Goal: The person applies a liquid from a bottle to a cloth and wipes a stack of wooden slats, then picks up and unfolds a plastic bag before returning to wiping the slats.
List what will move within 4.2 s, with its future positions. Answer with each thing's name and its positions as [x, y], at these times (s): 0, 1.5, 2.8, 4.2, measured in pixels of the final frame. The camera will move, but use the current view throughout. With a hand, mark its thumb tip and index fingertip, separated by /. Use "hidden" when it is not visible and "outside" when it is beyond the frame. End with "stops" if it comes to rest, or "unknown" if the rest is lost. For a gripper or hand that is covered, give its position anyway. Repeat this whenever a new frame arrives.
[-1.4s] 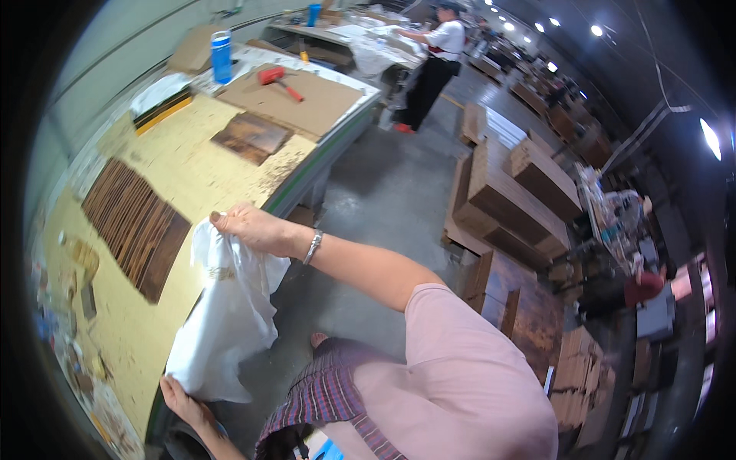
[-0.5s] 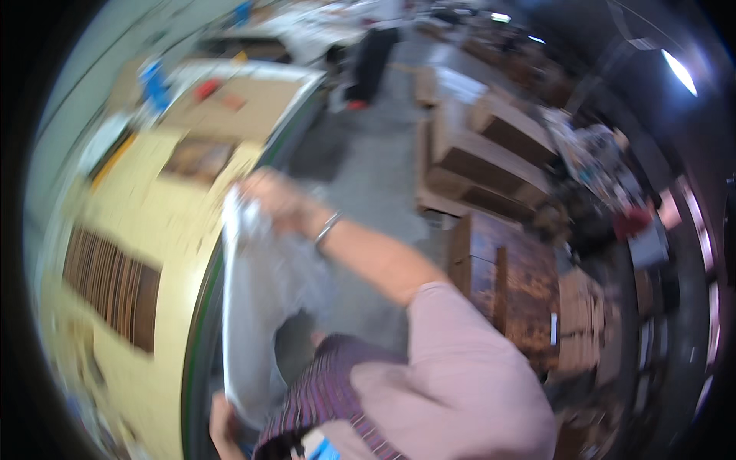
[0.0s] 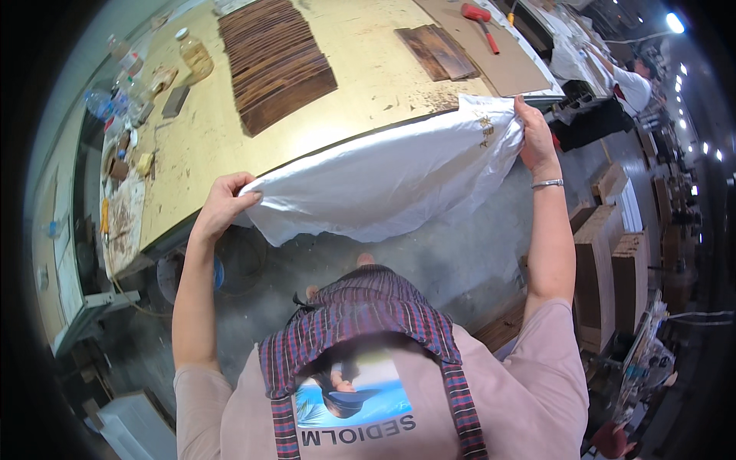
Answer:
white cloth (main piece): [385, 178] [286, 245] [290, 262] [319, 224]
left hand: [259, 196]/[261, 194] [249, 246]/[264, 245] [252, 297]/[240, 276] [262, 241]/[263, 249]
right hand: [517, 97]/[498, 103] [293, 181]/[290, 182] [301, 244]/[308, 240] [284, 252]/[279, 237]

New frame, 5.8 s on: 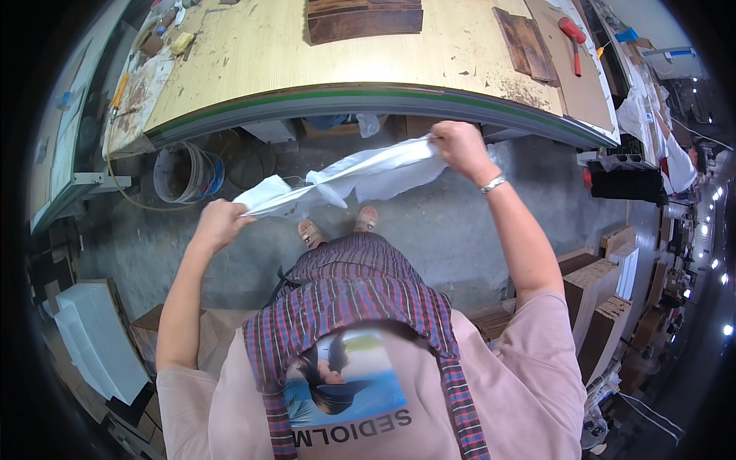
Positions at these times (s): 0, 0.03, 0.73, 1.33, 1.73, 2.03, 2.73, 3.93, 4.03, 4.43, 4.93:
white cloth (main piece): [351, 178] [351, 179] [372, 170] [385, 202] [390, 251] [406, 242] [398, 210] [358, 97] [348, 86] [286, 97] [242, 81]
torn white cloth piece: hidden hidden [220, 188] [330, 189] [330, 260] [345, 183] hidden hidden hidden hidden hidden
left hand: [248, 215]/[241, 213] [237, 220]/[231, 217] [180, 185]/[193, 173] [341, 196]/[344, 190] [330, 262]/[331, 259] [345, 176]/[346, 174] [371, 178]/[379, 166] [327, 106]/[322, 85] [317, 103]/[314, 89] [266, 73]/[268, 75] [234, 43]/[233, 53]
right hand: [432, 140]/[435, 140] [447, 138]/[448, 139] [465, 131]/[464, 143] [395, 184]/[396, 186] [414, 275]/[411, 279] [432, 257]/[432, 256] [427, 216]/[421, 215] [360, 53]/[328, 64] [349, 50]/[320, 62] [297, 59]/[321, 55] [255, 62]/[258, 54]

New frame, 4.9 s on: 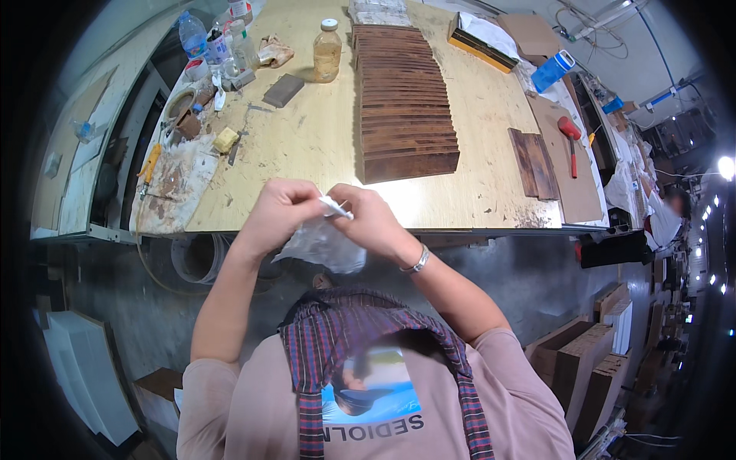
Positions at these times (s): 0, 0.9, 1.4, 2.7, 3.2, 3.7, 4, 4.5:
white cloth (main piece): [324, 239] [303, 227] [321, 217] [411, 204] [494, 192] [505, 265] [555, 316] [552, 194]
torn white cloth piece: hidden hidden hidden [249, 231] [216, 166] [415, 22] [459, 41] [495, 80]
left hand: [319, 202]/[316, 211] [296, 188]/[295, 193] [310, 177]/[312, 184] [208, 209]/[220, 202] [172, 124]/[188, 114] outside [482, 6]/[483, 9] [519, 111]/[510, 103]
right hand: [332, 217]/[332, 205] [300, 196]/[308, 205] [318, 187]/[322, 197] [499, 178]/[485, 170] [539, 185]/[530, 177] [526, 266]/[528, 265] [565, 316]/[565, 311] [559, 200]/[560, 192]

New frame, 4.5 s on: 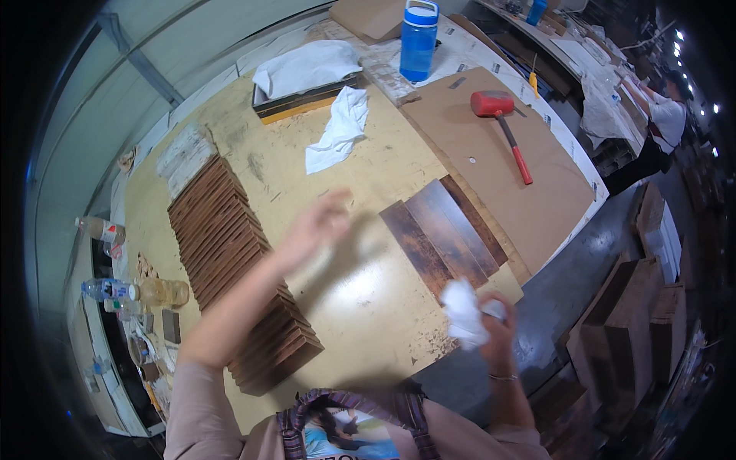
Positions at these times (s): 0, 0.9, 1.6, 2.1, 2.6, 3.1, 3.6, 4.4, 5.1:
white cloth (main piece): [466, 313] [224, 321] [243, 304] [227, 326] [213, 341] [210, 354] [199, 347] [189, 348] [189, 346]
white-capped bottle of yellowish liquid: [163, 292] [163, 292] [163, 292] [163, 292] [163, 292] [163, 292] [163, 292] [164, 283] [166, 276]
left hand: [348, 225]/[346, 195] [237, 345]/[234, 332] [260, 317]/[257, 302] [237, 340]/[237, 317] [198, 345]/[206, 329] [198, 362]/[195, 351] [185, 359]/[187, 342] [168, 340]/[171, 328] [167, 341]/[171, 330]
right hand: [481, 316]/[481, 299] [272, 320]/[262, 287] [266, 263]/[272, 232] [270, 263]/[277, 234] [244, 285]/[240, 254] [186, 317]/[189, 321] [185, 301]/[186, 300] [173, 314]/[172, 312] [174, 312]/[173, 305]

